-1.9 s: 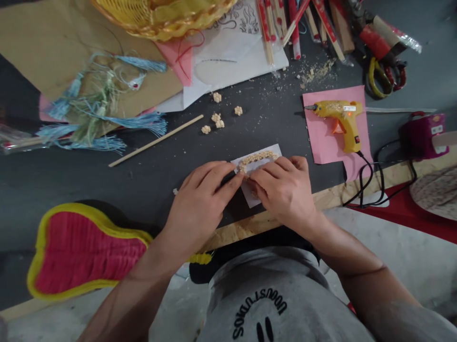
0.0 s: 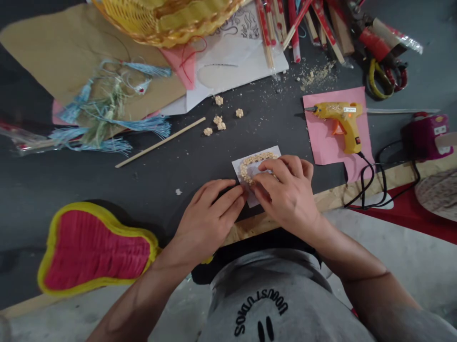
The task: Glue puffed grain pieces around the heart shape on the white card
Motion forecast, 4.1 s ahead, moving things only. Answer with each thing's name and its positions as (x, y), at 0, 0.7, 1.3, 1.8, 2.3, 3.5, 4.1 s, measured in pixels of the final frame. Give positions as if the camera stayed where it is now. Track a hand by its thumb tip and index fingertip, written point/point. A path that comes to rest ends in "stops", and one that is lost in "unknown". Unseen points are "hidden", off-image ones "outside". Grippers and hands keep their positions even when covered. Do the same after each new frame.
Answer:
yellow hot glue gun: (344, 115) (344, 115) (344, 115) (344, 115) (344, 115) (439, 85) (371, 177)
puffed grain piece: (249, 180) (251, 180) (253, 182) (253, 182) (253, 182) hidden (248, 189)
puffed grain piece: hidden hidden (267, 195) (282, 178) (295, 163) (294, 158) (294, 158)
left hand: (239, 205)/(248, 200) (240, 206)/(249, 198) (237, 214)/(249, 204) (249, 220)/(258, 210) (247, 217)/(259, 207) (255, 184)/(256, 183) (255, 197)/(247, 189)
right hand: (256, 184)/(257, 182) (253, 183)/(257, 180) (287, 183)/(279, 181) (268, 197)/(264, 194) (297, 164)/(294, 161) (405, 134)/(406, 128) (346, 192)/(338, 190)

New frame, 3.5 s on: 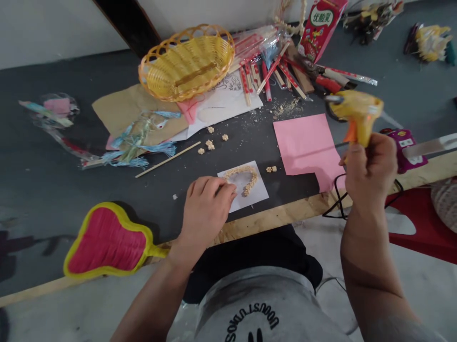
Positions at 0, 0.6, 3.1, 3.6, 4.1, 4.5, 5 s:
yellow hot glue gun: (357, 109) (306, 178) hidden (279, 193) (319, 134) (314, 134) (314, 134)
puffed grain piece: hidden (223, 194) (227, 201) (225, 199) (229, 202) (230, 200) (234, 202)
left hand: (232, 192)/(234, 191) (224, 199)/(222, 194) (227, 204)/(224, 200) (225, 202)/(222, 197) (225, 204)/(227, 202) (227, 203)/(227, 202) (228, 207)/(229, 207)
right hand: (350, 146)/(352, 141) (297, 194)/(296, 194) unknown

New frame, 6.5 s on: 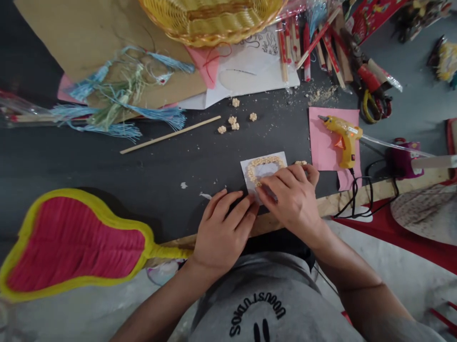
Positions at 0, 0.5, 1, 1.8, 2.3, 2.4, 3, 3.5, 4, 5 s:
left hand: (251, 215)/(259, 206) (252, 214)/(259, 205) (241, 206)/(250, 198) (242, 204)/(249, 198) (245, 205)/(250, 201) (244, 205)/(249, 201) (243, 204)/(250, 199) (240, 207)/(253, 197) (252, 212)/(259, 198) (254, 216)/(257, 204)
right hand: (260, 185)/(262, 184) (258, 186)/(262, 183) (260, 184)/(263, 186) (258, 185)/(259, 188) (257, 187)/(261, 187) (257, 186)/(261, 187) (257, 184)/(260, 187) (285, 192)/(281, 189) (282, 203)/(279, 199) (259, 183)/(263, 185)

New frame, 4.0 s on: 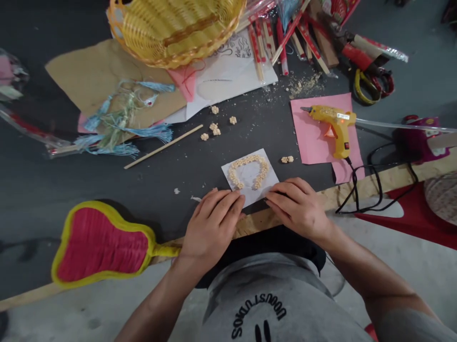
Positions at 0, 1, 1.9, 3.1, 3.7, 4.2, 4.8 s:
puffed grain piece: (284, 160) (284, 160) (284, 160) (280, 163) (248, 188) stops
right hand: (269, 202)/(266, 198) (244, 184)/(249, 185) (241, 184)/(248, 185) (282, 166)/(278, 162) (249, 189)/(249, 186) (250, 190)/(249, 184) (300, 168)/(297, 158)

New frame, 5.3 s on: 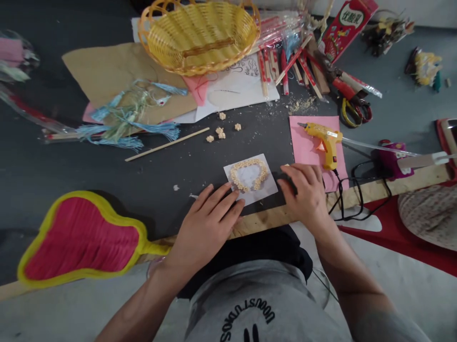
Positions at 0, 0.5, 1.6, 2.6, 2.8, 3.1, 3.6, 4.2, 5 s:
puffed grain piece: (282, 171) (278, 176) (252, 190) stops
left hand: (237, 214)/(244, 203) (240, 220)/(244, 207) (239, 219)/(244, 207) (248, 215)/(249, 197) (251, 214)/(250, 197) (249, 214)/(250, 198) (244, 211)/(243, 195) stops
right hand: (280, 180)/(277, 169) (281, 179)/(276, 177) (274, 186)/(267, 182) (276, 196)/(272, 192) (276, 196)/(273, 192) (277, 195)/(274, 191) (252, 192)/(248, 185) (253, 190)/(248, 189) (254, 191)/(249, 182)

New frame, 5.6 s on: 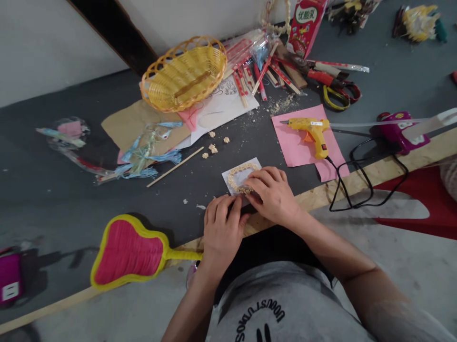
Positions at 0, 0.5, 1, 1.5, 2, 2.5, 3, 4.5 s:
left hand: (245, 213)/(241, 198) (246, 215)/(241, 200) (237, 224)/(239, 215) (239, 200)/(241, 195) (245, 194)/(245, 196) (243, 195)/(247, 191) (244, 195)/(247, 192) (220, 186)/(220, 168)
right hand: (248, 193)/(245, 185) (248, 193)/(245, 184) (279, 187)/(270, 181) (257, 190)/(255, 190) stops

